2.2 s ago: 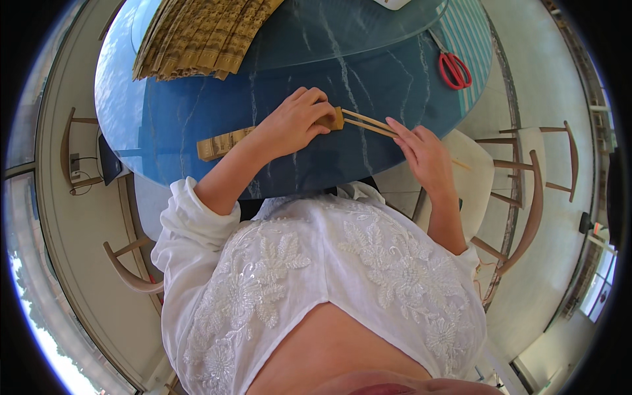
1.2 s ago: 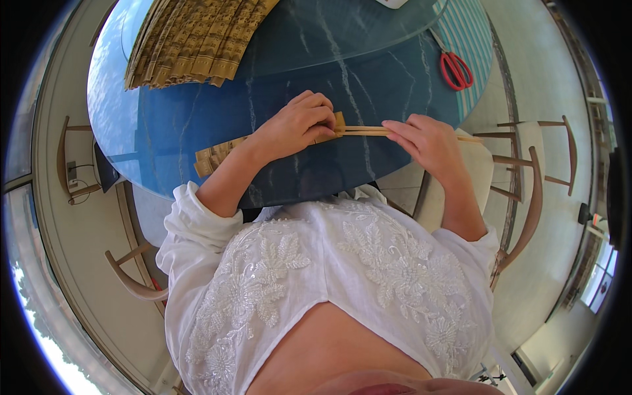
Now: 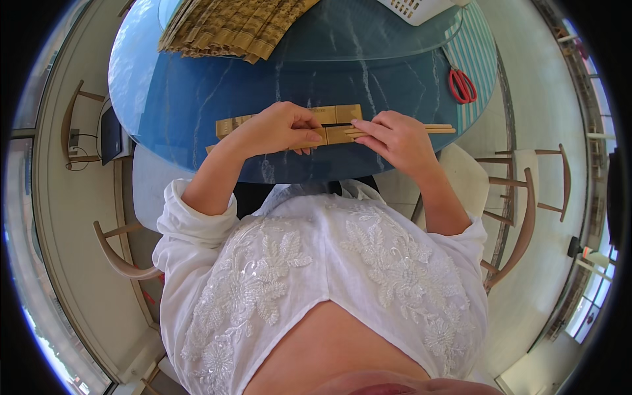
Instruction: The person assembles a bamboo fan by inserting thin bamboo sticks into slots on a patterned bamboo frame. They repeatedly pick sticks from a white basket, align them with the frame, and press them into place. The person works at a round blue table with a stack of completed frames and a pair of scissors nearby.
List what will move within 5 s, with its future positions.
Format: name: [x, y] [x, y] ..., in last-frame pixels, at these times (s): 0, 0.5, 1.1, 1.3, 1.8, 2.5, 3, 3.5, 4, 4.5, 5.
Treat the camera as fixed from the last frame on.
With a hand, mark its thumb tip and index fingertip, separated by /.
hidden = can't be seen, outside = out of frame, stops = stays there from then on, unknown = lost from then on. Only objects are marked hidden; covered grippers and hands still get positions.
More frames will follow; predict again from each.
pair of bamboo sticks: [395, 130] [383, 126] [368, 112] [371, 108] [366, 109] hidden hidden hidden hidden hidden hidden
patterned brown paper sleeve: [284, 140] [281, 142] [299, 150] [305, 153] [314, 155] [346, 131] outside outside hidden hidden hidden
left hand: [318, 140]/[319, 137] [307, 137]/[310, 136] [327, 131]/[332, 131] [335, 129]/[339, 130] [342, 127]/[346, 128] [309, 152]/[315, 149] [169, 29]/[171, 28] [178, 17]/[177, 18] [229, 56]/[226, 42] [290, 135]/[289, 113] [281, 137]/[281, 115]
right hand: [364, 141]/[359, 124] [436, 110]/[424, 112] [387, 117]/[385, 101] [378, 118]/[382, 99] [363, 117]/[370, 102] [409, 93]/[408, 83] [386, 98]/[389, 81] [387, 97]/[387, 82] [393, 88]/[391, 72] outside outside

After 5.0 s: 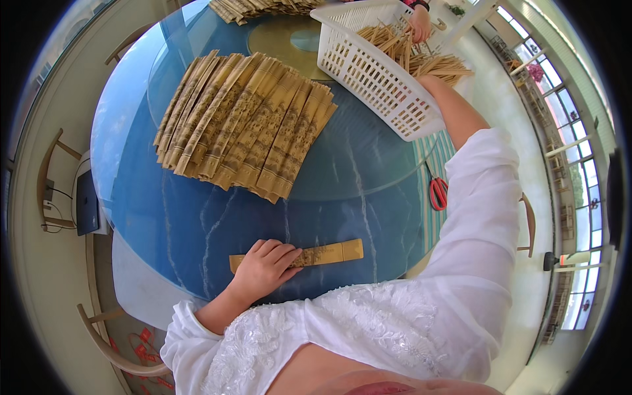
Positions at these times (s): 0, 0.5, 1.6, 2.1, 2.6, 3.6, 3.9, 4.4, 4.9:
thin bamboo stick: hidden hidden [440, 43] [314, 254] [336, 281] [325, 234] [342, 250] [390, 248] [397, 242]
thin bamboo stick: hidden hidden [448, 53] [362, 265] [345, 276] [438, 214] [401, 249] [446, 249] [448, 246]
left hand: [298, 269]/[299, 250] [291, 266]/[292, 247] [302, 264]/[302, 247] [186, 247]/[229, 208] [247, 270]/[305, 245] [251, 261]/[257, 255] [264, 268]/[270, 264] [322, 264]/[322, 258] [345, 253]/[349, 243]
right hand: [394, 90]/[397, 97] [395, 83]/[398, 92] [458, 71]/[456, 74] [389, 269]/[384, 270] [356, 283]/[353, 278] [428, 238]/[426, 225] [397, 246]/[382, 238] [448, 238]/[432, 240] [445, 237]/[436, 238]

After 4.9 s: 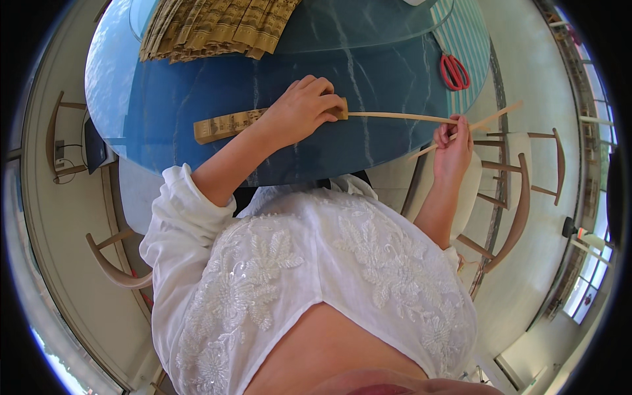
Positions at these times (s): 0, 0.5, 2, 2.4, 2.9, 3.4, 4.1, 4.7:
patterned brown paper sleeve: [270, 118] [271, 126] [268, 168] [269, 167] [270, 167] [271, 166] [275, 162] [277, 165]
thin bamboo stick: [403, 116] [398, 115] [334, 125] [331, 130] hidden hidden hidden hidden
thin bamboo stick: [468, 129] [465, 123] [375, 96] [364, 104] [425, 115] [415, 115] [397, 111] [387, 111]
left hand: [333, 117]/[338, 106] [334, 116]/[333, 109] [286, 149]/[291, 156] [287, 150]/[291, 155] [285, 155]/[288, 159] [286, 156]/[290, 160] [290, 149]/[295, 154] [293, 149]/[299, 154]
right hand: [464, 117]/[452, 116] [457, 112]/[445, 112] [346, 117]/[346, 114] [341, 130]/[341, 129] [444, 108]/[421, 111] [419, 104]/[403, 112] [388, 104]/[378, 111] [406, 94]/[423, 75]

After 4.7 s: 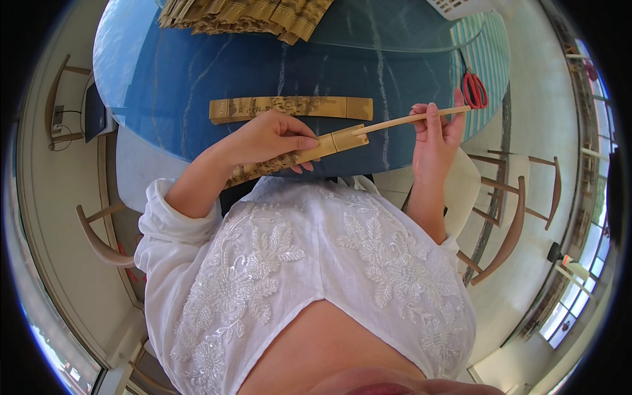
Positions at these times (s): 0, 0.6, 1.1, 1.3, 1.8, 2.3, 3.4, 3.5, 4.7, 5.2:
patterned brown paper sleeve: [295, 156] [296, 157] [304, 150] [296, 164] [303, 152] [339, 127] outside outside hidden hidden
thin bamboo stick: [411, 118] [377, 110] [372, 107] hidden hidden hidden hidden hidden hidden hidden
left hand: [315, 142]/[318, 148] [319, 136]/[324, 142] [326, 129]/[332, 132] [331, 128]/[337, 128] [329, 141]/[335, 119] [306, 146]/[312, 139] outside outside [299, 123]/[301, 106] [294, 118]/[294, 104]
right hand: [434, 106]/[450, 90] [388, 114]/[396, 87] [360, 124]/[380, 99] [338, 140]/[346, 119] [363, 124]/[367, 106] [401, 109]/[405, 94] [389, 104]/[386, 93] [389, 105]/[386, 93] outside outside

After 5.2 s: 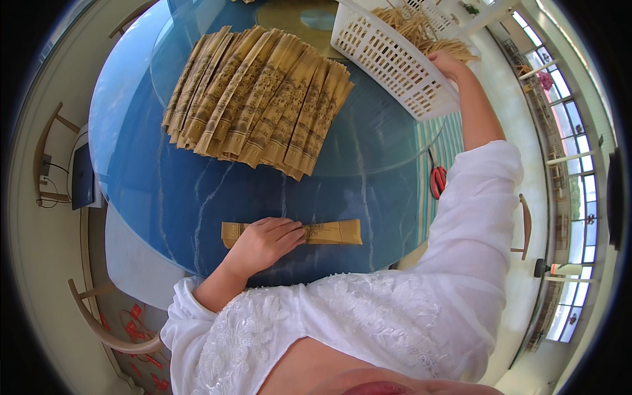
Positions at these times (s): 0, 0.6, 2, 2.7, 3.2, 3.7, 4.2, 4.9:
thin bamboo stick: hidden [452, 213] [418, 225] [418, 225] [418, 225] [416, 225] [414, 226] [406, 224]
left hand: [299, 242]/[299, 231] [289, 236]/[292, 227] [338, 239]/[342, 230] [341, 239]/[345, 232] [341, 240]/[344, 234] [343, 240]/[344, 233] [344, 240]/[343, 235] [345, 275]/[345, 263]
right hand: [421, 62]/[417, 64] [471, 226]/[459, 205] [433, 225]/[426, 220] stops

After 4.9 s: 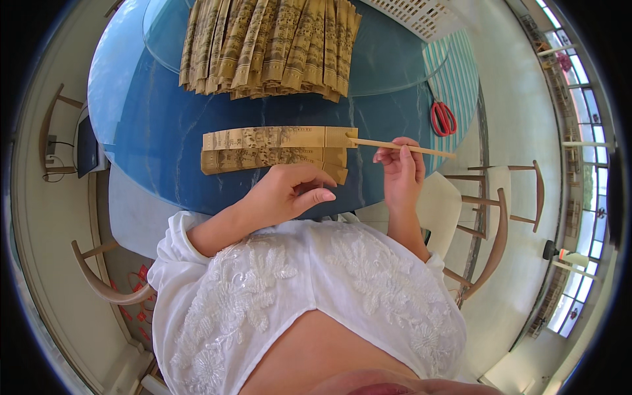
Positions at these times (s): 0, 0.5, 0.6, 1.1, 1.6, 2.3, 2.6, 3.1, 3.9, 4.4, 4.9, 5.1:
patterned brown paper sleeve: [279, 137] [250, 151] [234, 150] [212, 132] [207, 130] [204, 134] [203, 139] [197, 142] [187, 147] [181, 135] [194, 138] [212, 141]
thin bamboo stick: [402, 147] [375, 155] [364, 146] [336, 132] [318, 136] [297, 148] [288, 160] [279, 165] hidden hidden hidden hidden
round glass turntable: [306, 39] [306, 39] [306, 39] [306, 39] [306, 39] [306, 39] [306, 39] [306, 39] [306, 39] [275, 20] [301, 19] [315, 21]
left hand: [330, 197]/[331, 186] [299, 161]/[313, 160] [286, 158]/[301, 153] [240, 140]/[252, 157] [235, 139]/[252, 143] [229, 148]/[245, 154] [231, 155]/[246, 159] [225, 160]/[239, 160] [216, 158]/[223, 155] [199, 138]/[206, 135] [212, 138]/[218, 134] [231, 141]/[238, 135]
right hand: [405, 148]/[393, 141] [368, 155]/[352, 143] [382, 148]/[368, 135] [374, 135]/[361, 127] [351, 139]/[338, 132] [318, 153]/[307, 145] [301, 159]/[292, 151] [286, 162]/[269, 149] [267, 168]/[259, 155] [423, 83]/[424, 67] [407, 106]/[407, 77] [408, 113]/[408, 83]

